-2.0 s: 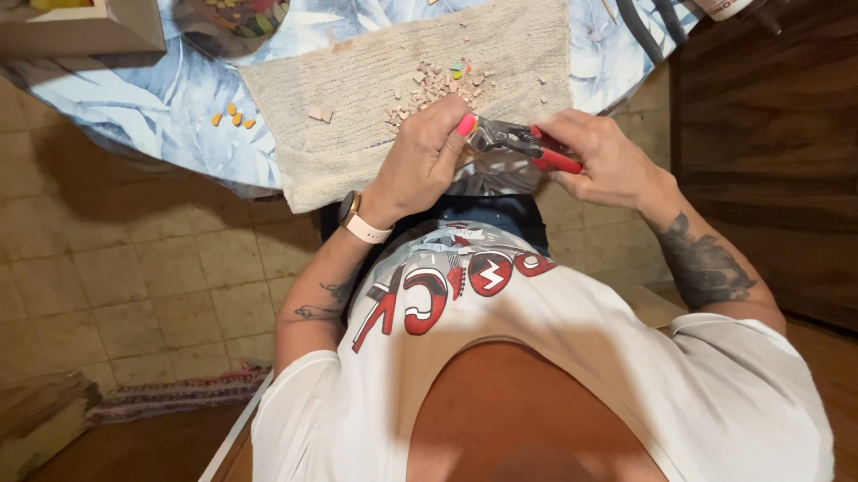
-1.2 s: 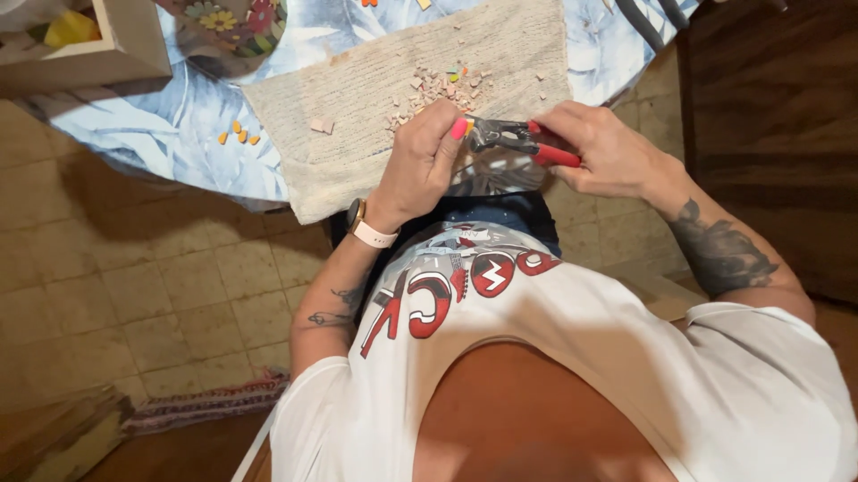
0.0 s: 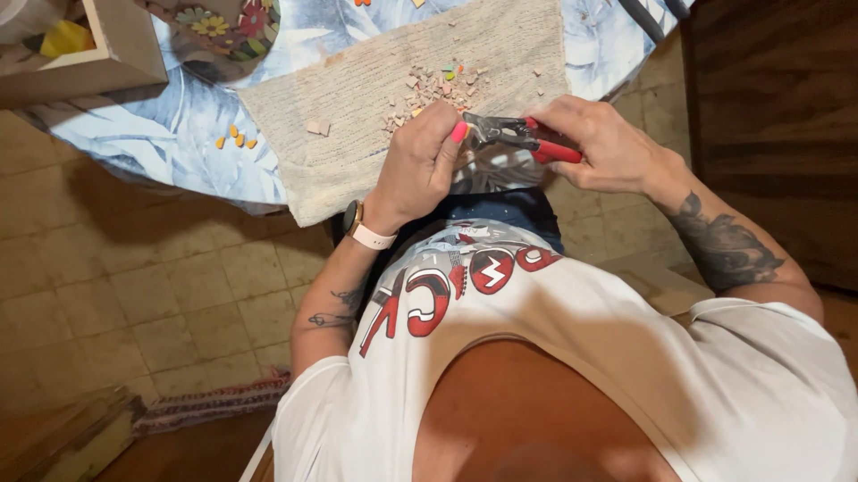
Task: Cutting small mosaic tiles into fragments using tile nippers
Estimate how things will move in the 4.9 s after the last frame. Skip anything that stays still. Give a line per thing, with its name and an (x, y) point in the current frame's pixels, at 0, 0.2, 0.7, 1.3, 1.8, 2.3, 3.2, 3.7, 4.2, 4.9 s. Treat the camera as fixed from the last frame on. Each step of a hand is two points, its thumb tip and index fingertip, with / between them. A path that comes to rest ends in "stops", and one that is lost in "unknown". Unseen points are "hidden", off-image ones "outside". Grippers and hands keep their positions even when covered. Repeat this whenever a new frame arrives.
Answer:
red-handled tile nippers: (517, 135) (516, 135) (519, 136) (520, 137) (520, 135) (520, 137) (568, 52) (530, 22) (532, 16) (523, 35)
yellow petal-shaped tile fragment: (468, 127) (468, 128) (469, 129) (468, 128) (470, 131) (470, 134) hidden hidden (223, 145) (223, 145)
small yellow tile piece with beige back: (312, 126) (312, 126) (312, 126) (312, 126) (312, 126) (312, 126) (312, 126) (312, 126) (312, 126) (319, 144)
left hand: (461, 129)/(460, 143) (462, 129)/(461, 142) (462, 127)/(462, 143) (459, 126)/(462, 141) (461, 130)/(461, 142) (464, 132)/(464, 145) (421, 145)/(421, 159) (197, 158)/(189, 164) (154, 145)/(143, 164) (290, 157)/(301, 138)
right hand: (550, 164)/(526, 122) (547, 164)/(525, 120) (552, 164)/(533, 126) (553, 161)/(529, 125) (552, 162)/(530, 121) (548, 162)/(525, 124) (543, 92)/(537, 51) (497, 62)/(497, 33) (496, 56)/(508, 25) (499, 78)/(492, 42)

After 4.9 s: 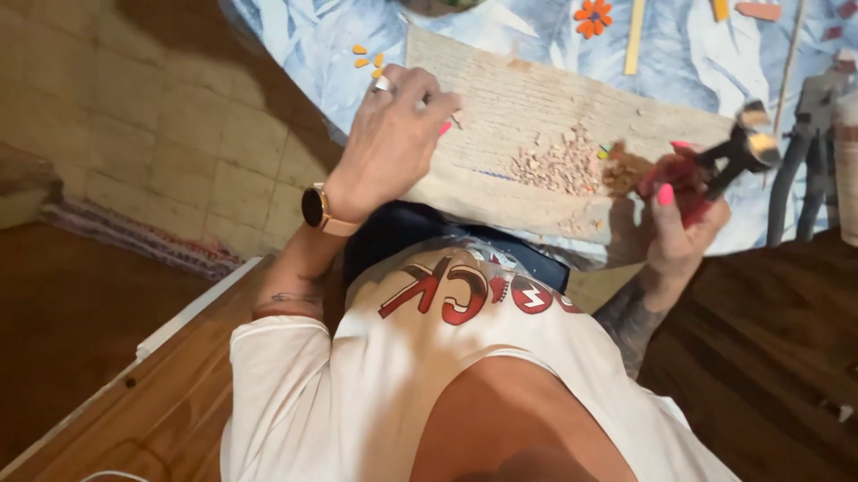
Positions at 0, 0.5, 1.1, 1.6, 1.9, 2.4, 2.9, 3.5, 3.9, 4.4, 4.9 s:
red-handled tile nippers: (711, 169) (722, 170) (685, 215) (646, 239) (645, 224) (605, 208) (601, 206) (605, 211) (601, 206) (608, 239) (610, 233)
small yellow tile piece with beige back: (452, 115) (499, 116) (595, 193) (582, 223) (577, 213) (569, 193) (571, 192) (575, 192) (574, 195) (568, 225) (580, 211)
left hand: (425, 114)/(448, 105) (501, 126)/(495, 135) (594, 197)/(584, 202) (583, 254)/(571, 256) (576, 219)/(556, 246) (573, 211)/(548, 224) (579, 212)/(550, 217) (579, 212)/(553, 218) (578, 216)/(555, 221) (594, 245)/(545, 223) (586, 229)/(564, 232)
right hand: (660, 187)/(675, 148) (676, 188)/(689, 156) (601, 220)/(639, 205) (572, 258)/(606, 229) (606, 238)/(620, 216) (606, 252)/(615, 214) (601, 251)/(614, 204) (601, 255)/(615, 213) (605, 241)/(612, 218) (617, 275)/(618, 239) (622, 274)/(626, 237)

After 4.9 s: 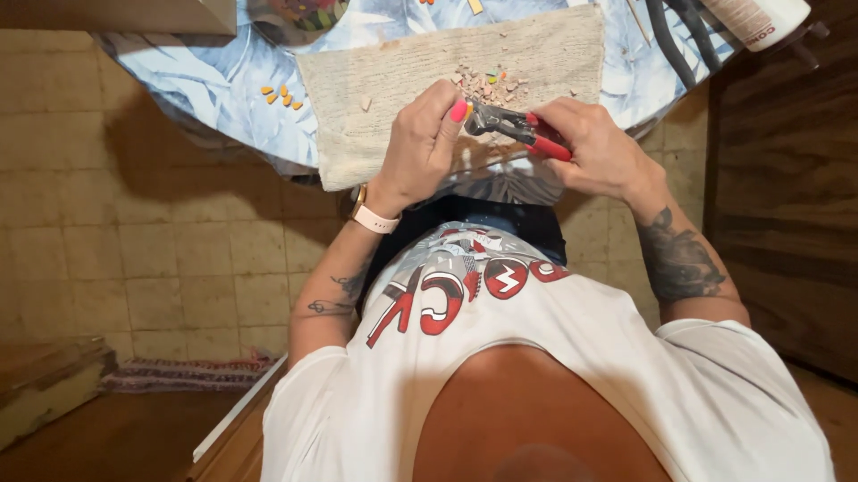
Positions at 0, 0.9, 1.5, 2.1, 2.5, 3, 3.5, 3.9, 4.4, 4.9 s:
red-handled tile nippers: (519, 129) (533, 126) (536, 125) (532, 133) (531, 121) (528, 120) (521, 115) (519, 115) (520, 119) (523, 128)
small yellow tile piece with beige back: (468, 110) (489, 102) (492, 104) (483, 124) (487, 97) (479, 97) (472, 97) (472, 98) (472, 106) (473, 118)
left hand: (458, 104)/(456, 126) (479, 97)/(470, 119) (482, 101)/(474, 121) (479, 116)/(492, 110) (481, 109)/(480, 108) (471, 102)/(475, 105) (464, 97)/(468, 107) (462, 99)/(466, 111) (463, 102)/(466, 119) (464, 114)/(475, 116)
right hand: (550, 157)/(534, 125) (560, 154)/(548, 118) (567, 150)/(564, 140) (557, 165)/(542, 127) (549, 164)/(535, 123) (542, 161)/(530, 115) (542, 157)/(527, 103) (539, 156)/(527, 105) (545, 161)/(532, 117) (548, 165)/(531, 123)

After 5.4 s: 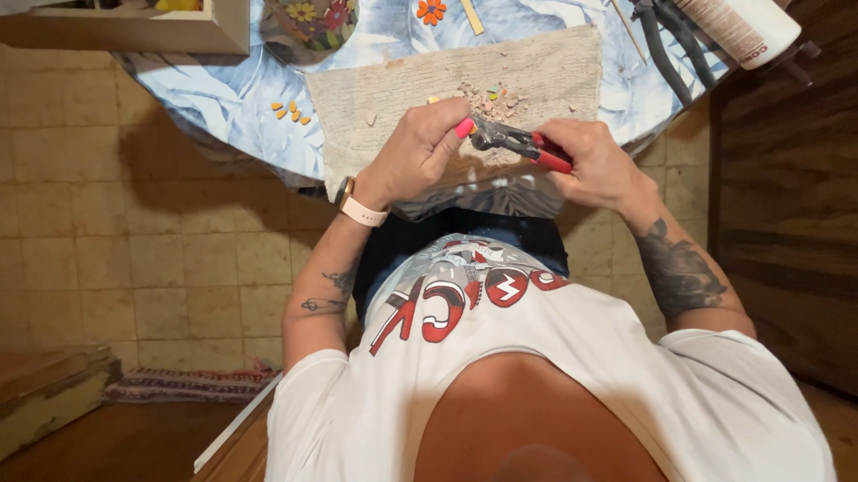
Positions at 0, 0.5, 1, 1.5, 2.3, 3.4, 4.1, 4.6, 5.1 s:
red-handled tile nippers: (521, 143) (523, 150) (523, 150) (523, 148) (526, 152) (538, 159) (535, 156) (533, 156) (533, 167)
small yellow tile piece with beige back: (472, 130) (474, 136) (476, 131) (476, 130) (479, 139) (493, 148) (488, 142) (486, 143) (480, 144)
left hand: (465, 130)/(478, 131) (472, 127)/(451, 143) (468, 124)/(473, 138) (464, 122)/(468, 141) (474, 131)/(490, 131) (497, 141)/(468, 151) (496, 131)/(471, 137) (493, 134)/(464, 140) (475, 135)/(471, 150)
right hand: (546, 170)/(531, 144) (545, 177)/(531, 146) (540, 183)/(522, 139) (543, 174)/(531, 148) (550, 184)/(531, 142) (567, 187)/(543, 147) (565, 182)/(535, 145) (567, 184)/(540, 154) (542, 184)/(527, 158)

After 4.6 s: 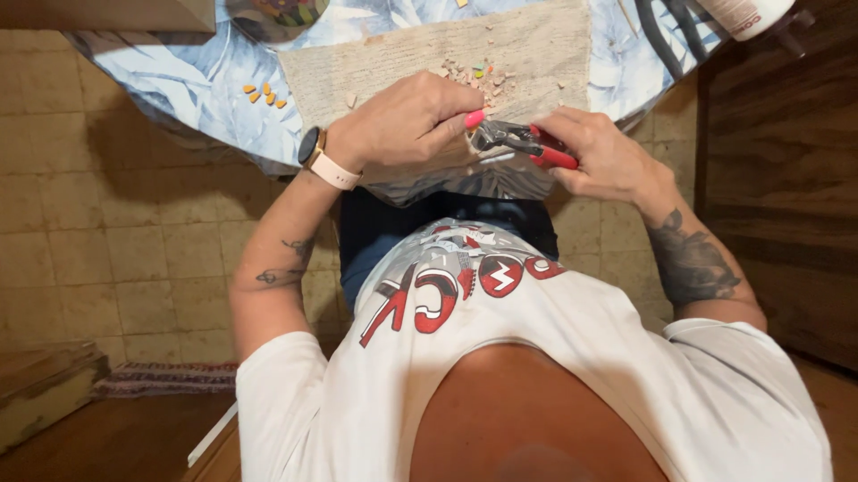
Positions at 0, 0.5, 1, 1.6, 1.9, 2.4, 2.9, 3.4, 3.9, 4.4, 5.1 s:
red-handled tile nippers: (524, 139) (525, 151) (533, 150) (546, 151) (549, 148) (551, 142) (554, 143) (556, 134) (552, 137) stops
small yellow tile piece with beige back: (476, 129) (469, 129) (479, 129) (488, 134) (487, 132) (491, 120) (498, 120) (502, 120) (499, 122) (509, 118) (509, 121)
left hand: (483, 118)/(452, 125) (464, 120)/(460, 136) (467, 124)/(484, 124) (479, 124)/(494, 123) (479, 124)/(494, 124) (482, 121)/(487, 131) (490, 119)/(489, 136) (495, 115)/(496, 131) (493, 117)/(493, 132) (503, 112)/(499, 132) (504, 113)/(501, 135)
right hand: (560, 168)/(531, 137) (534, 169)/(518, 142) (542, 178)/(525, 144) (560, 175)/(547, 137) (567, 174)/(549, 136) (570, 172)/(555, 134) (573, 172)/(562, 141) (578, 165)/(565, 126) (577, 170)/(558, 131) (575, 169)/(566, 140) (569, 173)/(561, 139)

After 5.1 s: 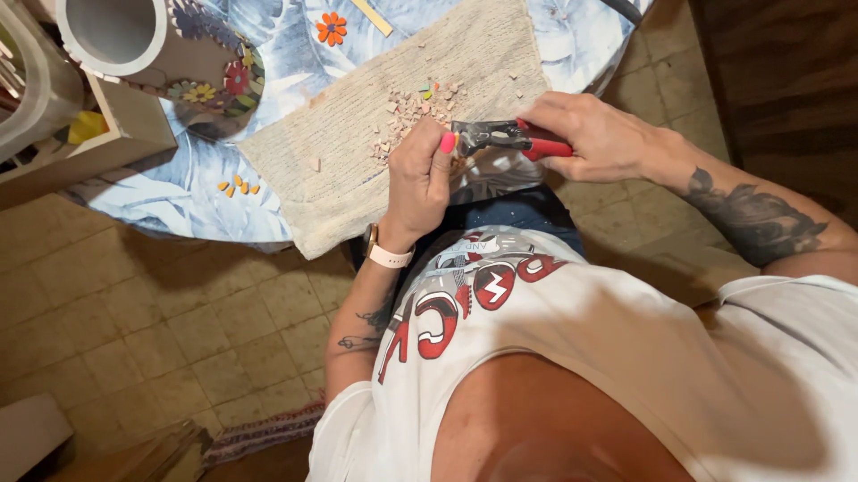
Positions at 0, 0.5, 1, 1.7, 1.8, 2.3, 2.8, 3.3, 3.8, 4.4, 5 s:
red-handled tile nippers: (511, 137) (512, 138) (504, 88) (486, 74) (487, 78) (497, 94) (494, 113) (498, 116) (501, 117) stops
small yellow tile piece with beige back: (456, 141) (454, 137) (442, 141) (446, 119) (448, 118) (421, 107) (435, 103) (438, 105) (440, 107) (442, 108) (448, 107)
left hand: (446, 136)/(453, 154) (441, 137)/(449, 156) (436, 149)/(441, 161) (433, 117)/(440, 132) (434, 110)/(444, 124) (412, 109)/(419, 130) (427, 100)/(427, 122) (429, 103)/(430, 123) (432, 106)/(428, 131) (434, 105)/(430, 128) (441, 105)/(435, 132)
right hand: (541, 161)/(522, 129) (543, 162)/(526, 137) (456, 151)/(460, 115) (443, 125)/(446, 94) (442, 123)/(444, 94) (518, 116)/(504, 91) (524, 138)/(510, 110) (540, 133)/(509, 110) (538, 128)/(519, 115) (532, 132)/(514, 112) (545, 131)/(520, 117)

